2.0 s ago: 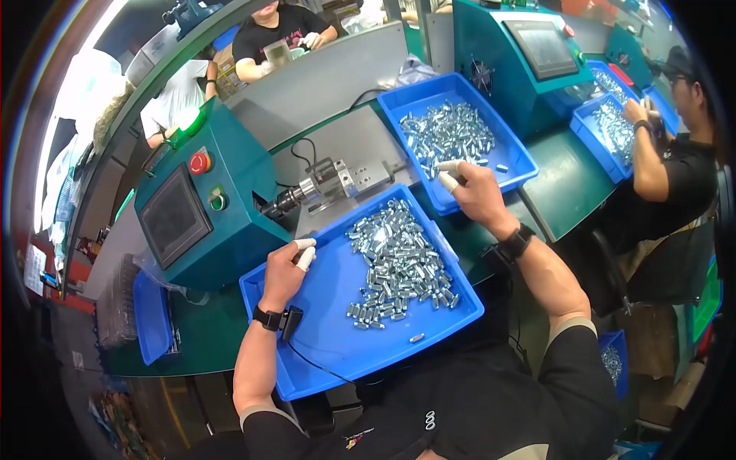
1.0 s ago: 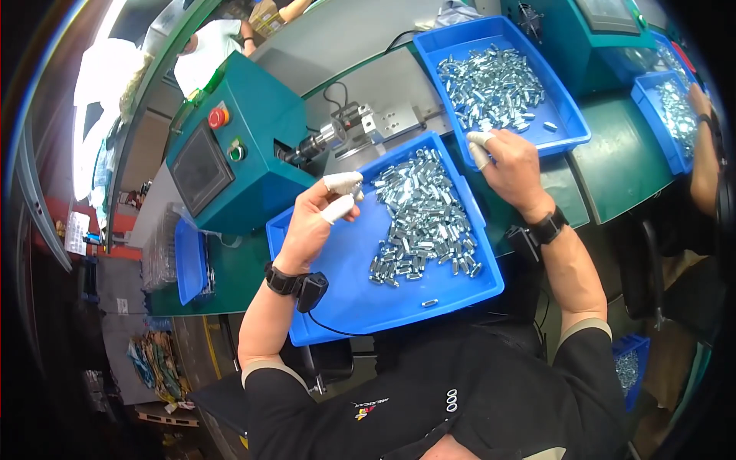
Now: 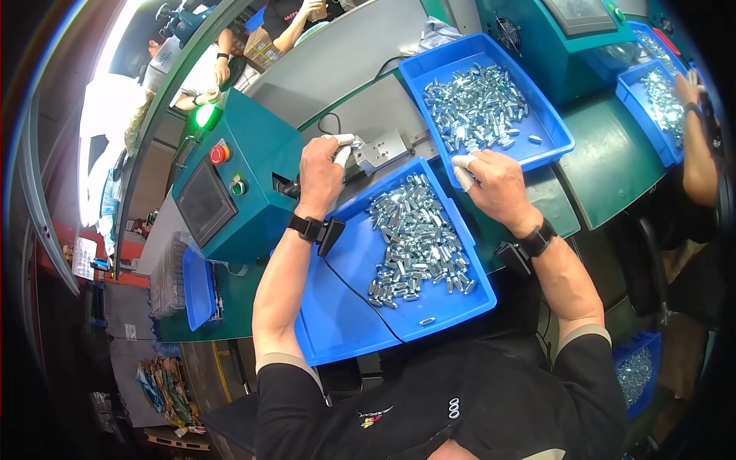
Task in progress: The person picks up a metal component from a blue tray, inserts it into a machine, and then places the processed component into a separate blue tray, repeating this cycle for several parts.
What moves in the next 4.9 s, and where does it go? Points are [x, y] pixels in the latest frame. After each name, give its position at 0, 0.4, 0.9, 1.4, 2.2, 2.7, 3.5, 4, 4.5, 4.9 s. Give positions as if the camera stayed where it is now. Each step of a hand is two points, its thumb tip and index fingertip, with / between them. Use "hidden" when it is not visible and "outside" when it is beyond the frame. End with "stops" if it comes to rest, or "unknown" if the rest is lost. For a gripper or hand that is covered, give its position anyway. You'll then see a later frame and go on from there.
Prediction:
sliding metal fixture block: [379, 151] [379, 151] [379, 151] [368, 158] [349, 166] [348, 165] [366, 156] [379, 150] stops
left hand: [347, 150]/[349, 141] [345, 152]/[348, 144] [347, 159]/[351, 149] [360, 247]/[361, 236] [361, 248]/[362, 237] [361, 249]/[362, 238] [354, 252]/[355, 240] [354, 250]/[355, 238] [371, 290]/[373, 271] [375, 275]/[375, 262]
right hand: [459, 170]/[457, 163] [460, 170]/[458, 163] [460, 168]/[456, 158] [373, 176]/[369, 141] [359, 178]/[356, 151] [360, 174]/[358, 148] [352, 142]/[353, 127] [409, 141]/[414, 124] [411, 163]/[416, 154] [413, 160]/[418, 153]

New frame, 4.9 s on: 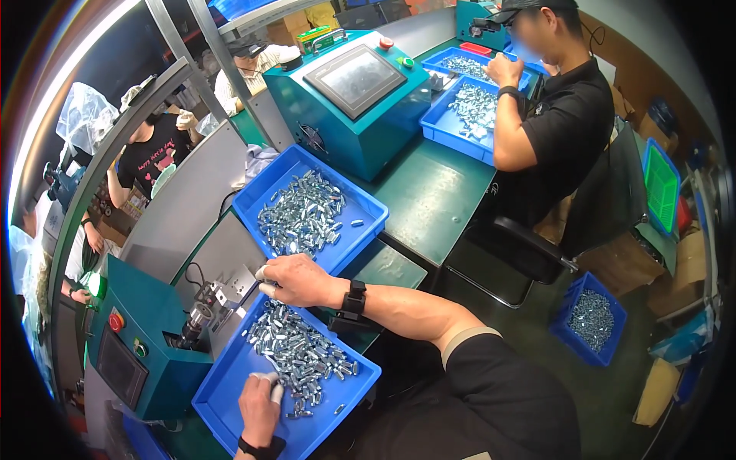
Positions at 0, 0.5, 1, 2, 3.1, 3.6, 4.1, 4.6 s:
small silver metal component: hidden [256, 370] [245, 375] [237, 382] [237, 321] [220, 316] [217, 287] [218, 289]
left hand: [284, 392]/[277, 382] [263, 377]/[256, 370] [248, 383]/[242, 376] [237, 387]/[232, 382] [237, 329]/[231, 317] [227, 321]/[215, 306] [217, 295]/[214, 290] [215, 295]/[216, 289]

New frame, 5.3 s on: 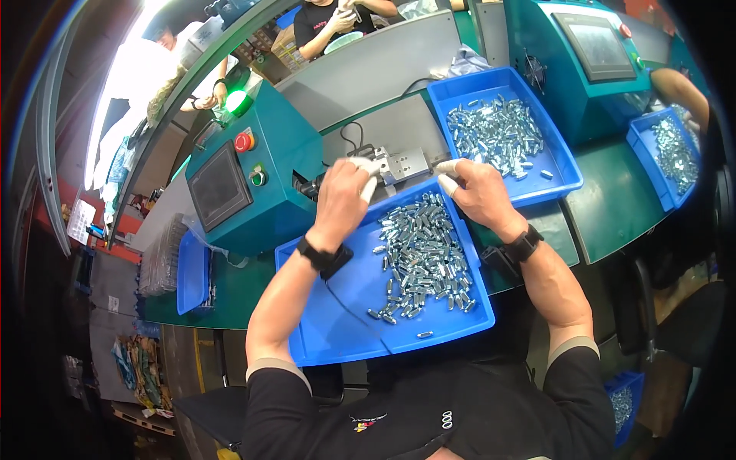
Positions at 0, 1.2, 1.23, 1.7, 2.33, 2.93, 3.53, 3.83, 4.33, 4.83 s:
sliding metal fixture block: [401, 167] [353, 175] [353, 175] [359, 175] [386, 169] [400, 165] stops
small silver metal component: hidden [383, 250] [383, 250] [385, 248] [385, 250] [388, 252] [375, 245] [370, 213] [378, 156] [379, 158]
left hand: [371, 180]/[378, 168] [374, 265]/[375, 251] [374, 265]/[375, 251] [380, 261]/[381, 245] [381, 258]/[378, 249] [384, 257]/[380, 251] [372, 253]/[371, 244] [367, 222]/[368, 209] [370, 159]/[376, 150] [368, 171]/[375, 162]
right hand: [442, 179]/[441, 165] [386, 188]/[378, 160] [386, 188]/[378, 160] [388, 184]/[383, 157] [387, 150]/[396, 120] [462, 130]/[466, 103] [475, 166]/[474, 145] [472, 174]/[472, 156] [465, 177]/[465, 164] [465, 177]/[465, 164]

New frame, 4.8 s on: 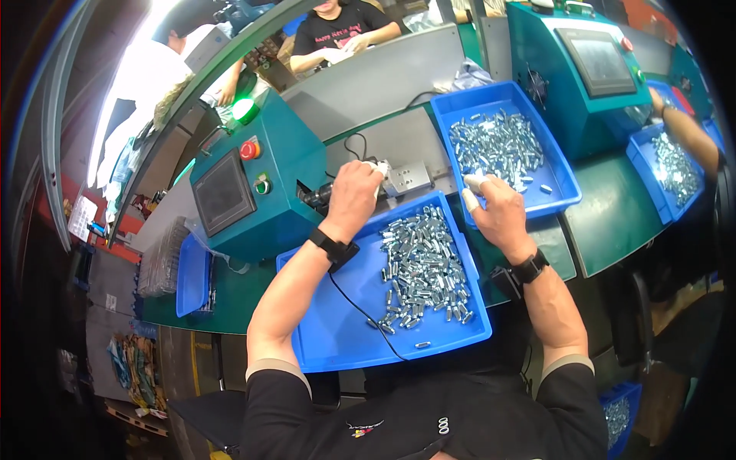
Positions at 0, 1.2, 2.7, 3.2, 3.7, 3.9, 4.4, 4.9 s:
left hand: [372, 184]/[379, 174] [374, 273]/[374, 261] [388, 281]/[383, 268] [385, 280]/[383, 266] [377, 280]/[375, 266] [373, 277]/[371, 264] [367, 274]/[367, 262] [366, 280]/[366, 266]
right hand: [467, 192]/[467, 180] [445, 192]/[442, 184] [459, 189]/[456, 183] [456, 193]/[454, 185] [444, 195]/[445, 186] [441, 195]/[441, 186] [438, 196]/[437, 181] [408, 207]/[407, 166]

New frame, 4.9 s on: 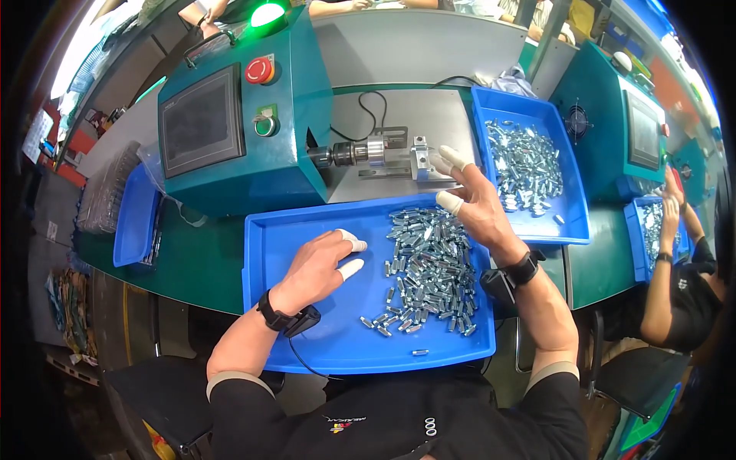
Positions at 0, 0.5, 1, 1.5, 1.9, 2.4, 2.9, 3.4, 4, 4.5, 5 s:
sliding metal fixture block: [429, 163] [406, 162] [399, 162] [409, 164] [412, 161] [419, 164] [435, 164] stops
small silver metal component: hidden hidden hidden hidden hidden hidden hidden [387, 234] [374, 234] [404, 169] [408, 145]
left hand: [359, 264]/[362, 248] [359, 267]/[363, 248] [358, 267]/[362, 248] [360, 267]/[363, 249] [363, 263]/[365, 247] [363, 261]/[365, 245] [359, 255]/[363, 240] [382, 245]/[391, 228] [370, 240]/[372, 232] [395, 177]/[399, 168] [397, 147]/[405, 142]
right hand: [438, 197]/[442, 149] [424, 195]/[422, 151] [423, 193]/[412, 154] [444, 174]/[441, 153] [423, 146]/[430, 128] [417, 146]/[424, 118] [512, 137]/[530, 118] [473, 178]/[473, 165] [471, 181]/[470, 167] [472, 184]/[470, 169] [471, 185]/[469, 173]

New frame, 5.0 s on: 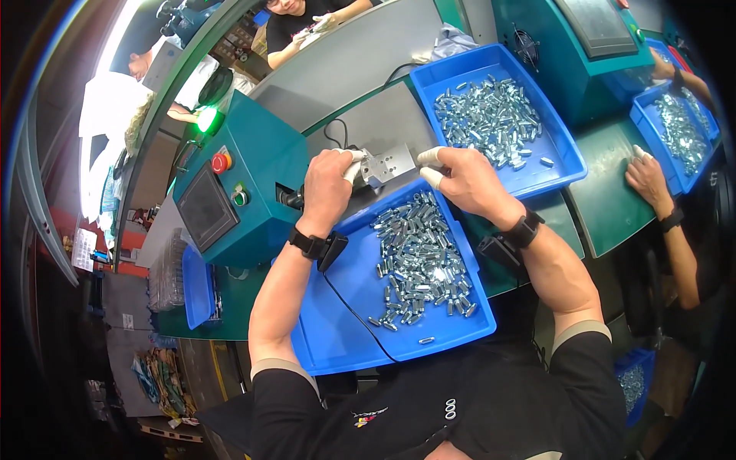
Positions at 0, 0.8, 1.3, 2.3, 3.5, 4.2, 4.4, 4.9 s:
sliding metal fixture block: [389, 164] [389, 164] [389, 164] [389, 164] [368, 174] stops
left hand: [354, 167]/[358, 159] [370, 242]/[373, 230] [374, 254]/[376, 243] [377, 255]/[379, 243] stops
right hand: [424, 171]/[423, 160] [429, 169]/[427, 158] [435, 174]/[432, 160] [438, 184]/[433, 166] [375, 203]/[374, 160] [385, 169]/[390, 142] [391, 164]/[399, 141] [368, 166]/[377, 144]

